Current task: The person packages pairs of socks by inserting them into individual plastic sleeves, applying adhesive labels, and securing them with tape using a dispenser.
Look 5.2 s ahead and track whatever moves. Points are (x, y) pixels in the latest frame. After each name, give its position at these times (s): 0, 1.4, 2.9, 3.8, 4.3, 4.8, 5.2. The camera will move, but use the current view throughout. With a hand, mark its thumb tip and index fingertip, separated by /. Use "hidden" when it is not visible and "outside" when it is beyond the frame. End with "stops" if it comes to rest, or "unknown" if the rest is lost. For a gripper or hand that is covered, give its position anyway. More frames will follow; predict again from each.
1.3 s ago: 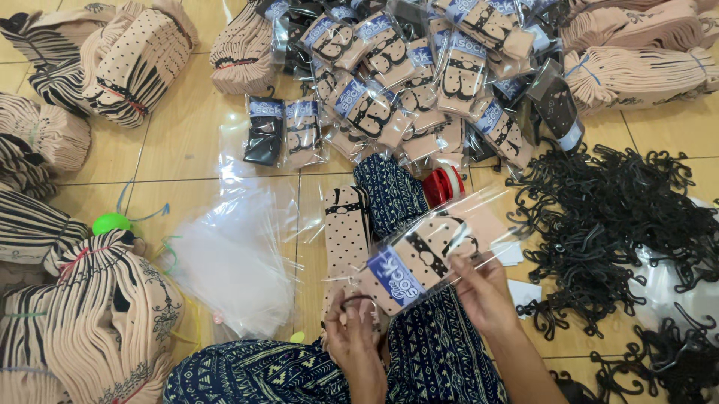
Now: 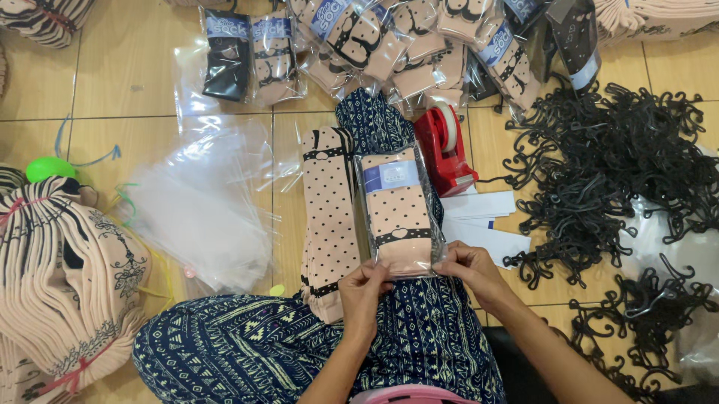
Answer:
polka-dot socks in clear plastic sleeve: (398, 213) (418, 213) hidden hidden hidden hidden hidden
beige polka-dot sock pair: (329, 222) (329, 222) (403, 245) (411, 272) (416, 283) (439, 298) (430, 286)
white and blue paper label: (490, 242) (490, 242) (490, 242) (490, 242) (480, 230) (474, 223) (475, 224)
left hand: (388, 264)/(386, 282) (367, 233)/(376, 212) (382, 228)/(381, 200) (402, 237)/(392, 261) (408, 257)/(413, 248) (430, 281)/(414, 240) (405, 247)/(393, 236)
right hand: (435, 268)/(447, 273) (462, 243)/(428, 204) (414, 251)/(439, 204) (451, 182)/(450, 173) (425, 249)/(403, 182) (473, 251)/(479, 227) (493, 230)/(493, 225)

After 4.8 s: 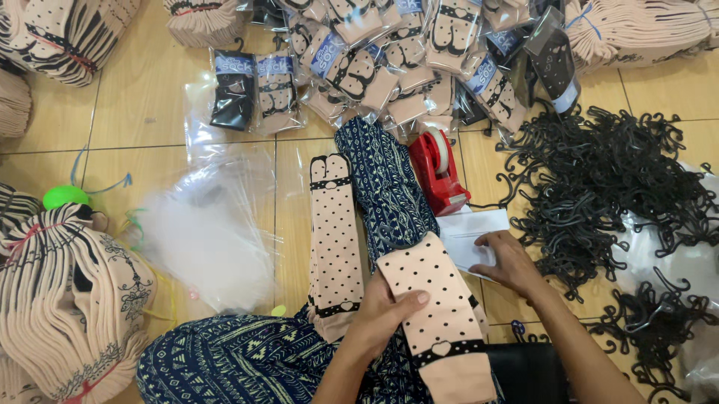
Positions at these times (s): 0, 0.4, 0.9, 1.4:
white and blue paper label: (472, 241) (474, 243) (453, 255) (438, 271)
left hand: (428, 296)/(412, 258) (404, 265)/(392, 254) (389, 250)/(386, 227) (406, 283)/(408, 270)
right hand: (472, 269)/(477, 245) (490, 248)/(491, 243) (448, 260)/(446, 250) (451, 279)/(442, 262)

